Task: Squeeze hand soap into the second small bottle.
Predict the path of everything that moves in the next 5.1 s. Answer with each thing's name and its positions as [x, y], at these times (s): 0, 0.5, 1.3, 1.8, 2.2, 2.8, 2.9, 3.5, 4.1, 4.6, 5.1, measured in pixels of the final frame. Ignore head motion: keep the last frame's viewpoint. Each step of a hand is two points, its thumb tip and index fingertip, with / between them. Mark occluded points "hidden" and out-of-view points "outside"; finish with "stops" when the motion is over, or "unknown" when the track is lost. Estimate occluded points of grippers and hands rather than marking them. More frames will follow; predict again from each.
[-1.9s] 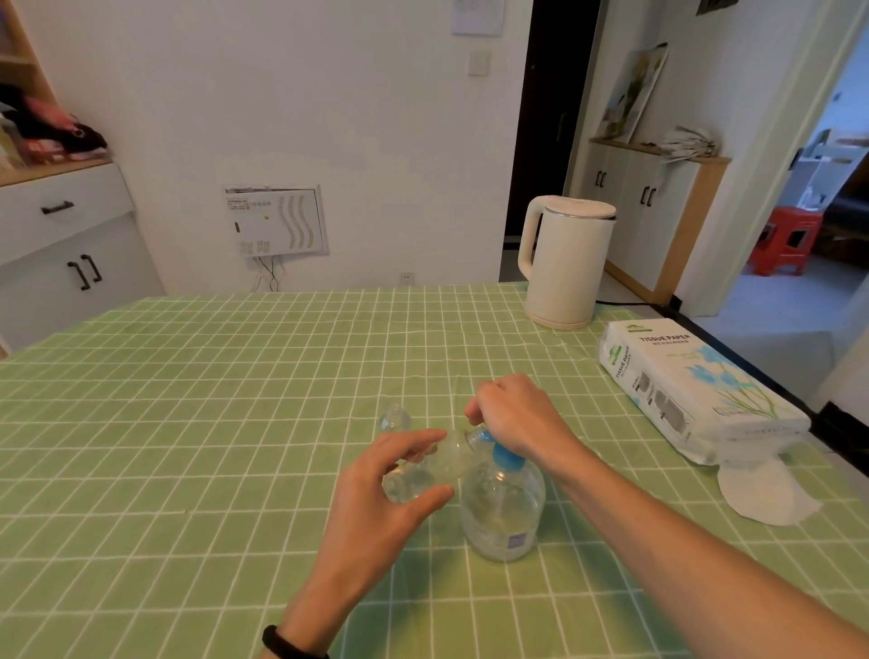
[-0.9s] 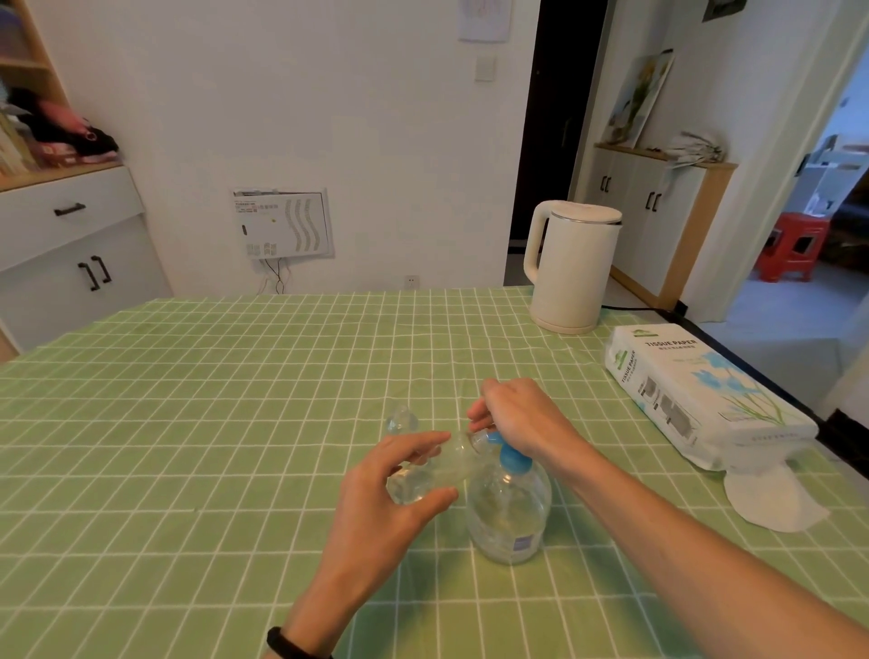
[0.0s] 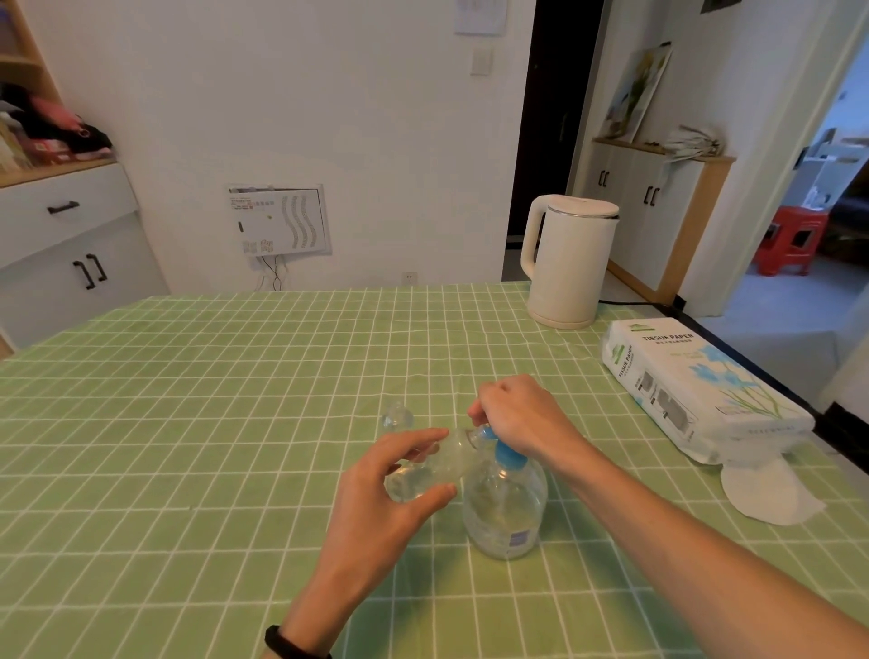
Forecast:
right hand: [485, 394]/[469, 421] [484, 398]/[480, 418] [486, 385]/[484, 410] [486, 394]/[481, 412] [486, 382]/[481, 407] [488, 388]/[485, 410] [488, 382]/[484, 406] [486, 397]/[483, 417] [488, 397]/[482, 417] [489, 385]/[492, 412] [490, 395]/[480, 416]

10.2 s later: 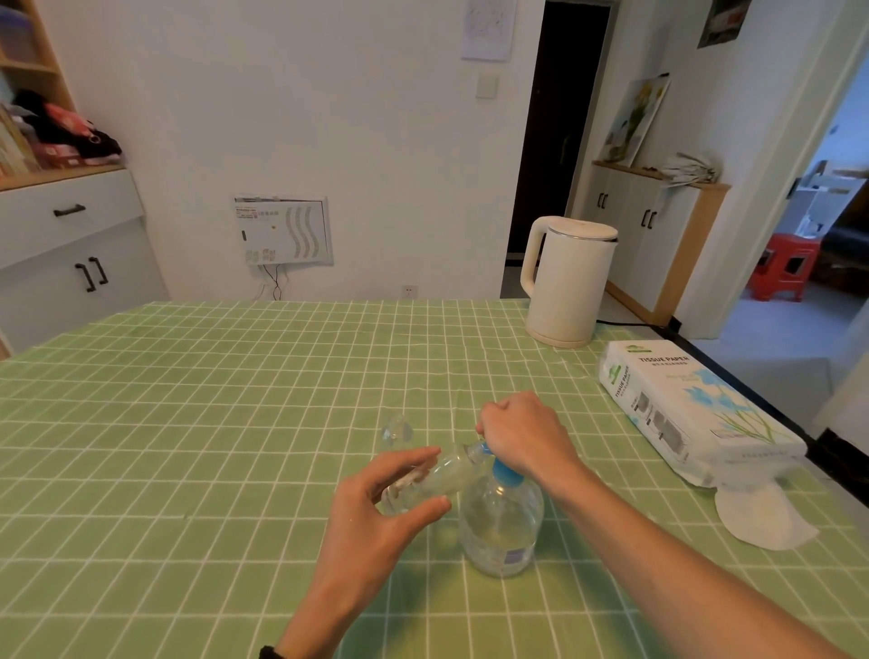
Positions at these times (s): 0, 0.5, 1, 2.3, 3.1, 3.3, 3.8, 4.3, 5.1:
right hand: [490, 412]/[484, 437] [486, 402]/[499, 422] [488, 411]/[481, 434] [490, 403]/[501, 423] [487, 400]/[500, 424] [489, 409]/[499, 432] [487, 393]/[503, 419] [489, 408]/[498, 434] [487, 407]/[497, 432]

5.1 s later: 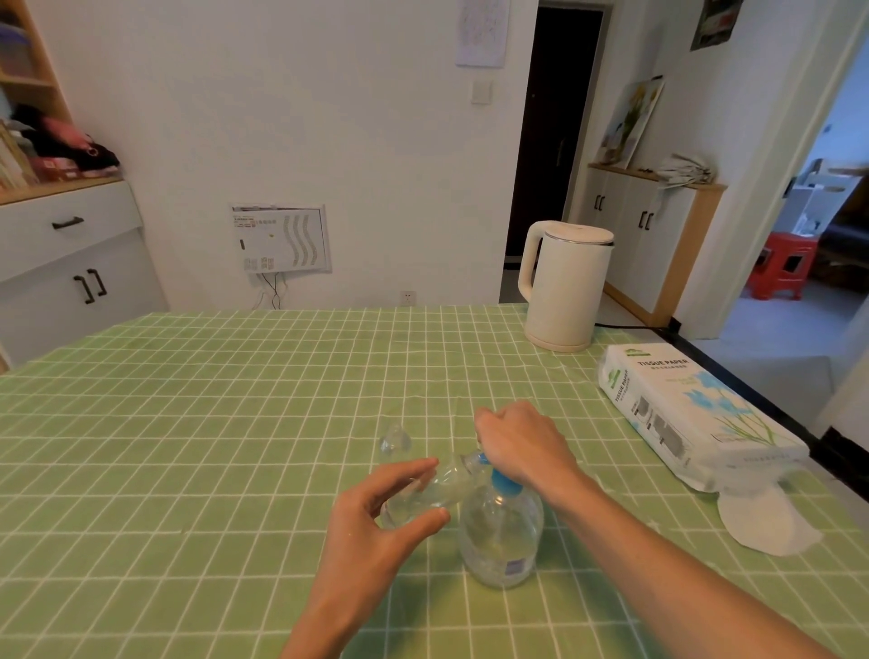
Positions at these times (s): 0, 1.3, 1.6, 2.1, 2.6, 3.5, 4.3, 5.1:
left hand: [448, 516]/[438, 459] [451, 515]/[442, 458] [447, 519]/[443, 464] [448, 516]/[440, 460] [460, 524]/[444, 464] [451, 522]/[441, 465] [455, 527]/[440, 471] [447, 524]/[441, 477]

